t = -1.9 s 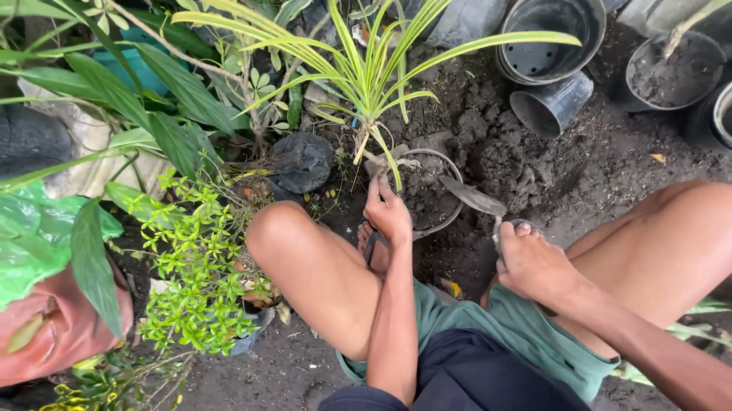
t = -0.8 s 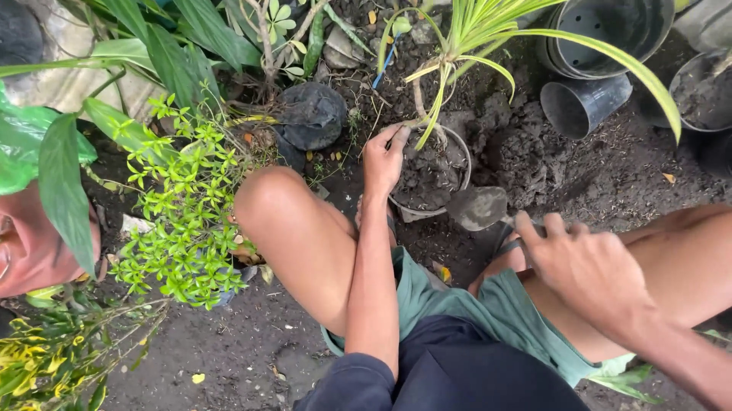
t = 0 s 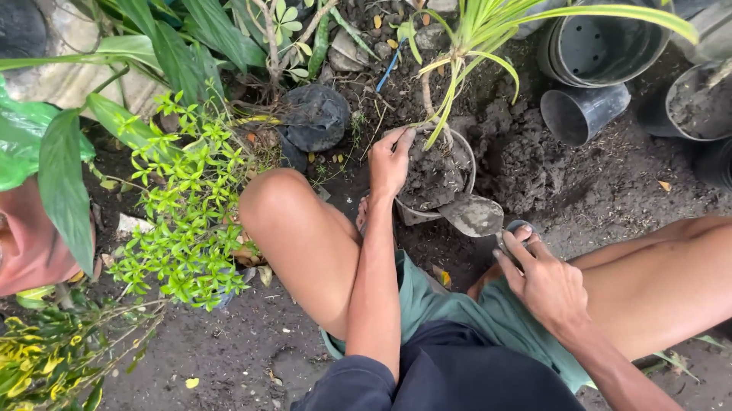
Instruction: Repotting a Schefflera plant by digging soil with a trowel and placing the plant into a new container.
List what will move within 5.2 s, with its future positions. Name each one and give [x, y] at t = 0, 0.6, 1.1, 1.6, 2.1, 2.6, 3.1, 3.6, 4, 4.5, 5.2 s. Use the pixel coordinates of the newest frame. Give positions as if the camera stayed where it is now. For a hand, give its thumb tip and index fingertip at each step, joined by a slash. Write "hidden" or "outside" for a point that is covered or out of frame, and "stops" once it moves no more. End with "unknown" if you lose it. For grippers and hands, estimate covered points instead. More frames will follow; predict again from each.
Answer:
metal hand trowel: [489, 226] [478, 230] [487, 187] [485, 180] [633, 133] [671, 94] [677, 97] [644, 102] [568, 148] [493, 190] [454, 183]
small gray pot of soil: [432, 171] [435, 174] [437, 161] [439, 168] [444, 160] [444, 160] [444, 160] [445, 160] [443, 153] [433, 153] [442, 160]
left hand: [411, 133]/[413, 130] [412, 138]/[415, 135] [404, 135]/[405, 130] [411, 136]/[410, 133] [482, 181]/[460, 152] [471, 164]/[466, 135] [457, 147]/[452, 136] [442, 157]/[427, 125] [421, 167]/[414, 116] [406, 118]/[404, 115] [402, 123]/[420, 121]
right hand: [500, 258]/[504, 235] [482, 254]/[488, 236] [516, 217]/[517, 204] [519, 199]/[536, 214] [644, 179]/[655, 157] [663, 145]/[671, 125] [667, 149]/[675, 127] [647, 151]/[659, 132] [598, 187]/[597, 169] [512, 209]/[530, 201] [474, 198]/[486, 188]

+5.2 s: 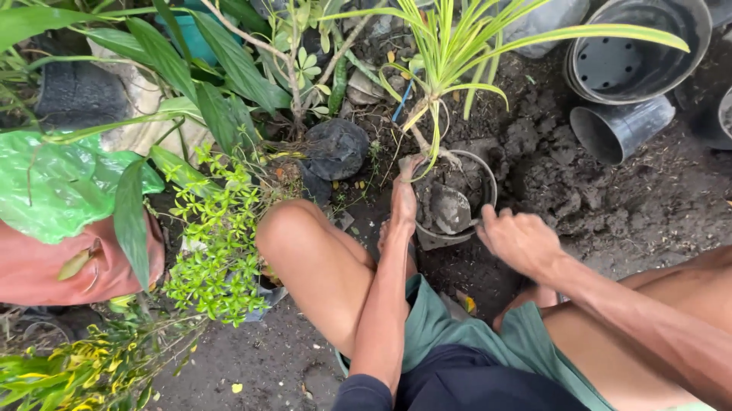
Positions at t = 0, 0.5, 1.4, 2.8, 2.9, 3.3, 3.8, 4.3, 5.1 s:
metal hand trowel: [465, 218] [470, 214] [533, 236] [523, 214] [510, 220] [503, 230] [489, 225] [468, 219] [479, 221]
left hand: [409, 163]/[428, 159] [385, 162]/[419, 160] [491, 261]/[468, 202] [426, 199]/[400, 164] [423, 197]/[404, 166] [414, 163]/[412, 157] [417, 167]/[416, 158] [417, 169]/[421, 159] [409, 165]/[414, 160]
right hand: [485, 233]/[498, 223] [478, 231]/[487, 251] [544, 259]/[556, 280] [550, 226]/[567, 220] [541, 233]/[559, 224] [530, 242]/[548, 231] [513, 234]/[527, 229] [478, 236]/[492, 237] [494, 235]/[506, 232]

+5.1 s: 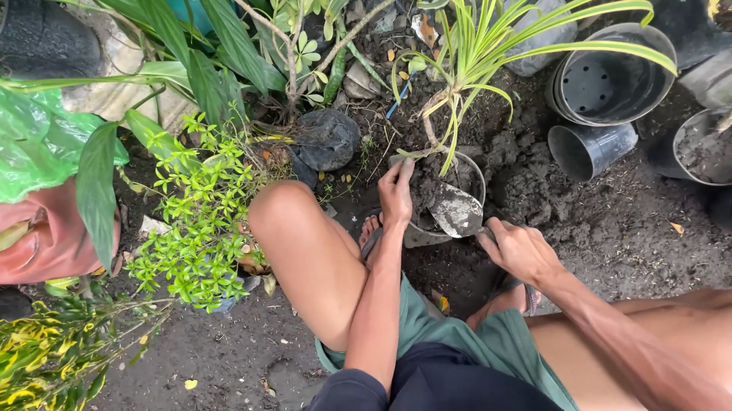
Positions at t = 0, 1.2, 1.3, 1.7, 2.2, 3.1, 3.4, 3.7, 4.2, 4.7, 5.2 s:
metal hand trowel: [471, 224] [570, 219] [575, 222] [608, 218] [605, 230] [649, 196] [645, 199] [641, 199] [606, 147] [534, 159] [534, 159]
plant with long striped yellow-green leaves: [460, 75] [460, 75] [460, 75] [460, 75] [460, 75] [460, 75] [460, 75] [460, 75] [460, 75] [460, 75] [489, 111]
small gray pot of soil: [443, 194] [459, 192] [459, 192] [459, 192] [459, 192] [459, 192] [459, 192] [459, 192] [459, 192] [459, 192] [444, 196]
left hand: [409, 162]/[413, 159] [432, 178]/[433, 145] [430, 183]/[423, 154] [509, 225]/[496, 201] [555, 165]/[545, 183] [445, 240]/[442, 190] [428, 205]/[427, 202] [439, 245]/[432, 210] [502, 224]/[488, 228] [476, 215]/[481, 205] [421, 163]/[423, 152]
right hand: [485, 239]/[497, 237] [598, 240]/[609, 220] [601, 243]/[616, 219] [629, 243]/[641, 237] [627, 257]/[638, 244] [664, 222]/[682, 213] [659, 223]/[677, 215] [657, 221]/[675, 213] [611, 188]/[625, 181] [507, 172]/[506, 151] [458, 184]/[463, 185]

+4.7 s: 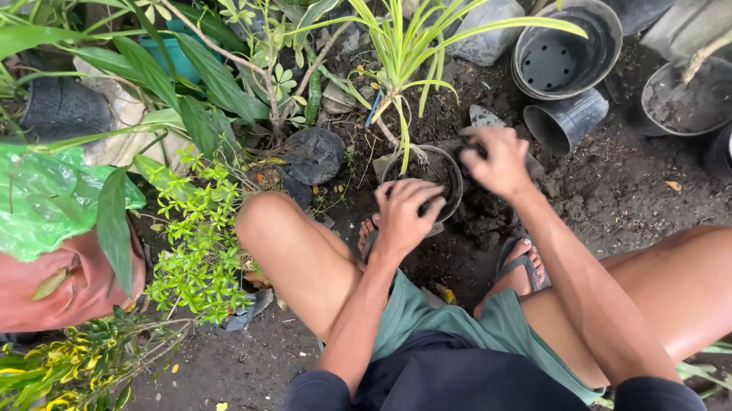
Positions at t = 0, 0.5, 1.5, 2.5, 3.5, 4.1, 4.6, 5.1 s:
plant with long striped yellow-green leaves: [397, 76] [419, 104] [577, 40] [652, 51] hidden outside stops
left hand: [442, 200]/[445, 189] [386, 161]/[388, 150] [443, 164]/[437, 143] [466, 187]/[478, 179] [428, 180]/[426, 172] [428, 188]/[425, 178] [417, 181]/[418, 162] [407, 159]/[402, 151]
right hand: [467, 155]/[465, 135] [420, 174]/[426, 174] [473, 142]/[474, 136] [588, 90]/[584, 85] unknown

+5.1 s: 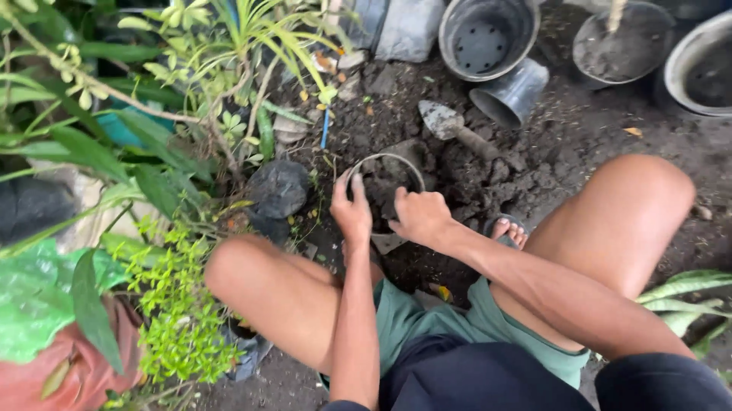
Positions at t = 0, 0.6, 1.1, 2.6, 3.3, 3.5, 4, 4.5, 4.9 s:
metal hand trowel: [456, 129] [456, 129] [456, 129] [457, 130] [586, 40] [615, 66] [573, 95] [556, 97] [441, 160]
left hand: [360, 175]/[354, 169] [355, 177]/[352, 169] [369, 191]/[373, 160] [362, 195]/[358, 176] [356, 202]/[355, 183] [355, 196]/[353, 194] [363, 214]/[352, 202] [407, 178]/[392, 159] [352, 156]/[369, 156]
right hand: [396, 222]/[409, 196] [409, 146]/[417, 124] [483, 160]/[464, 110] [471, 136]/[490, 130] [561, 117]/[591, 88] [566, 113]/[569, 112] [511, 135]/[527, 137] [529, 128]/[508, 126] [450, 192]/[457, 185]

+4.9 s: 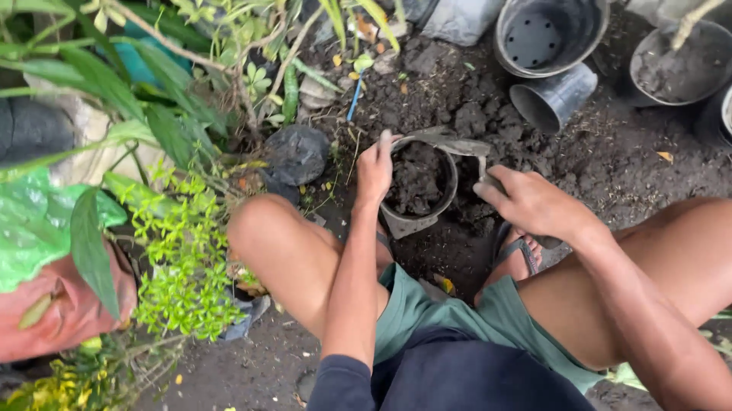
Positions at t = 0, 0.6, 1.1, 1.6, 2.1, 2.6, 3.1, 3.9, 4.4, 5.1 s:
metal hand trowel: [477, 155] [456, 169] [453, 165] [432, 179] [420, 169] [410, 177] [436, 165] [424, 169] [436, 174] [407, 151]
small gray pot of soil: [416, 179] [419, 174] [426, 188] [423, 189] [419, 189] [425, 185] [431, 174] [440, 181] [417, 180] [417, 176]
left hand: [383, 135]/[400, 137] [399, 137]/[402, 136] [396, 147]/[398, 149] [390, 148]/[399, 146] [377, 171]/[383, 174] [367, 157]/[393, 150] [381, 170]/[389, 169] [389, 160]/[398, 158] [375, 168]/[375, 162] [365, 159]/[367, 148]
right hand: [488, 192]/[492, 186] [470, 202]/[482, 213] [464, 188]/[482, 203] [435, 202]/[449, 186] [437, 196]/[443, 185] [433, 203]/[432, 183] [443, 197]/[446, 184] [438, 202]/[440, 180] [448, 201]/[449, 193] [423, 171]/[430, 172]

